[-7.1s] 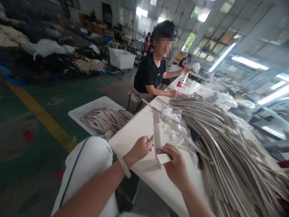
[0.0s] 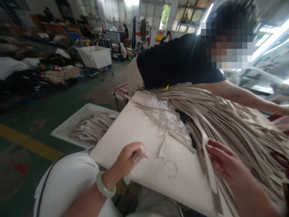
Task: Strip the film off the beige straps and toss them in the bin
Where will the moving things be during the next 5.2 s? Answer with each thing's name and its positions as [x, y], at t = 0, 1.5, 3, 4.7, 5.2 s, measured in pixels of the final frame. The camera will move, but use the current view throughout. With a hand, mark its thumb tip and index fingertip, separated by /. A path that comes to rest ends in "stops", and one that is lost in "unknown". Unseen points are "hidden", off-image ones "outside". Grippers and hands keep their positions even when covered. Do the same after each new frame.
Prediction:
beige strap: [206, 152] [182, 139] [164, 156] [161, 171] [170, 151]
left hand: [145, 151]/[146, 159] [149, 157]/[144, 163] [146, 170]/[141, 173] [143, 174]/[148, 169] [135, 157]/[133, 165]
right hand: [199, 147]/[199, 142] [170, 140]/[169, 140] [171, 142]/[157, 140] [148, 165]/[138, 158] [205, 165]/[191, 157]

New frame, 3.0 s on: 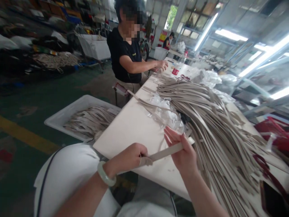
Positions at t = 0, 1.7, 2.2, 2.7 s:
beige strap: [171, 150] [168, 163] [182, 144] [139, 151]
left hand: [153, 162]/[147, 164] [152, 165]/[153, 161] [143, 150]/[141, 157] [127, 127]/[129, 130]
right hand: [179, 138]/[165, 135] [158, 156]/[146, 151] [218, 154]/[202, 150] [135, 145]/[134, 155]

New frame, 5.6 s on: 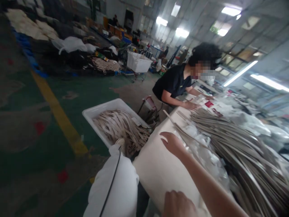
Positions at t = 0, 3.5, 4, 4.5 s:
translucent film strip: hidden [200, 207] [207, 206] [212, 207]
left hand: [189, 212]/[194, 212] [210, 205]/[200, 194] [210, 187]/[196, 188] [220, 198]/[208, 186]

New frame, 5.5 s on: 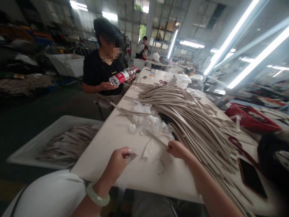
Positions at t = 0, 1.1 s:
beige strap: [159, 142] [150, 134]
left hand: [139, 155]/[133, 161] [139, 166]/[135, 169]
right hand: [167, 151]/[170, 151] [144, 150]/[147, 149]

